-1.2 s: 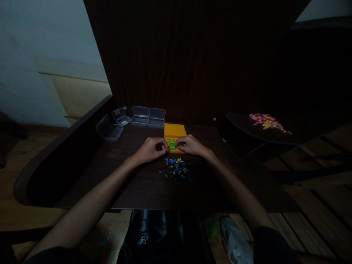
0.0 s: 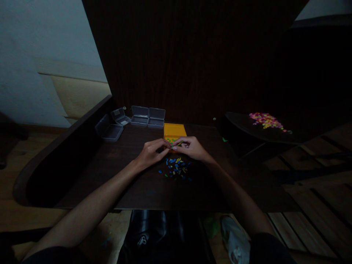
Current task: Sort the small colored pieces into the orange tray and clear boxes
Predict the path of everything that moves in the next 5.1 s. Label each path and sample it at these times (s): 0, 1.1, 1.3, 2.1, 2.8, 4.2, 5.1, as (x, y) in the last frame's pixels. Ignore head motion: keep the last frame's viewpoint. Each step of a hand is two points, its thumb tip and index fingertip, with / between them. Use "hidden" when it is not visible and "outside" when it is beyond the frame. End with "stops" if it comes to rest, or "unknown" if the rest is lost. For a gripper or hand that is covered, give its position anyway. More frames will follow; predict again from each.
left hand: (169, 149)/(170, 149) (171, 150)/(171, 142) (171, 149)/(171, 142) (169, 147)/(170, 140) (163, 153)/(161, 154) (164, 156)/(166, 157) (163, 178)/(166, 177)
right hand: (172, 148)/(172, 147) (172, 147)/(171, 148) (173, 147)/(171, 147) (172, 147)/(171, 147) (174, 141)/(172, 140) (180, 153)/(177, 153) (178, 182)/(174, 182)

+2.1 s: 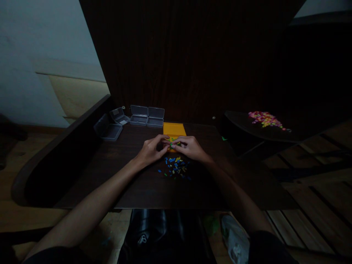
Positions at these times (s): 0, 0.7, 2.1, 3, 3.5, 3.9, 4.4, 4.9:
left hand: (168, 146)/(169, 139) (162, 152)/(161, 154) (163, 155)/(166, 156) (163, 177)/(166, 176) (162, 177)/(166, 176) (162, 176)/(166, 176) (163, 175)/(166, 176) (169, 159)/(170, 160)
right hand: (172, 146)/(171, 146) (173, 140)/(171, 139) (180, 152)/(176, 152) (177, 181)/(174, 181) (179, 181)/(177, 181) (180, 180)/(177, 180) (180, 177)/(178, 175) (183, 146)/(183, 147)

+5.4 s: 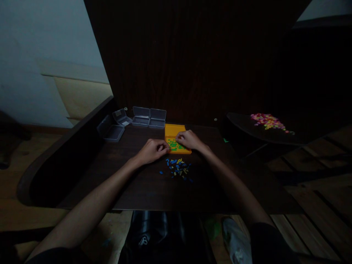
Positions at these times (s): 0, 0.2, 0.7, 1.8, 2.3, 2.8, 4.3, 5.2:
left hand: (168, 149)/(169, 150) (167, 148)/(168, 149) (167, 144)/(168, 145) (162, 136)/(165, 141) (155, 145)/(166, 134) (164, 144)/(166, 139) (172, 169)/(176, 170) (166, 163)/(170, 163)
right hand: (178, 139)/(176, 140) (176, 140)/(175, 141) (176, 141)/(173, 141) (173, 141)/(170, 141) (171, 141)/(169, 141) (185, 137)/(181, 136) (183, 170)/(180, 168) (184, 167)/(184, 167)

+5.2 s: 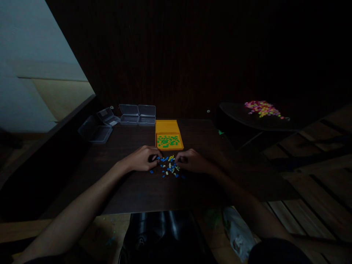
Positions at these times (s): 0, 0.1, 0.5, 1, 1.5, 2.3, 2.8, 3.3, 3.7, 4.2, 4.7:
left hand: (157, 161)/(162, 160) (157, 161)/(162, 161) (157, 162)/(163, 161) (157, 163)/(161, 163) (159, 164)/(166, 163) (161, 165)/(166, 166) (162, 164)/(169, 162) stops

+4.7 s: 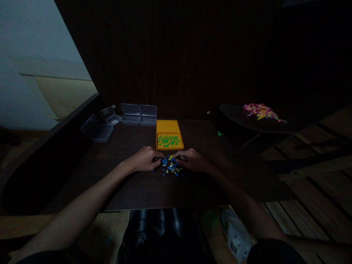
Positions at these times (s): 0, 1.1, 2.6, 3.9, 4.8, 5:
left hand: (161, 161)/(167, 160) (164, 161)/(168, 160) (164, 161)/(168, 160) (165, 166)/(167, 168) (167, 166)/(170, 168) unknown
right hand: (176, 161)/(173, 160) (178, 164)/(173, 164) (176, 160)/(172, 159) (179, 161)/(175, 161) (183, 160)/(178, 162) (184, 160)/(177, 162)

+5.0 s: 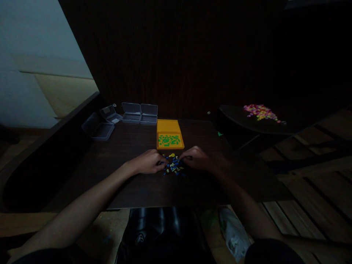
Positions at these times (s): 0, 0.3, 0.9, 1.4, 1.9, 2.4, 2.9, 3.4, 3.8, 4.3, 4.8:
small clear hinged box with white label: (111, 114) (111, 114) (111, 114) (111, 114) (111, 114) (111, 114) (111, 114) (111, 114) (110, 114) (112, 106) (173, 139)
right hand: (184, 159)/(178, 162) (184, 159)/(178, 162) (184, 158)/(178, 160) (185, 149)/(181, 147) (182, 147)/(180, 146) (181, 143)/(179, 143) (181, 143)/(178, 141) (182, 144)/(179, 138) (182, 145)/(179, 138) (182, 145)/(179, 138) (175, 150)/(177, 136)

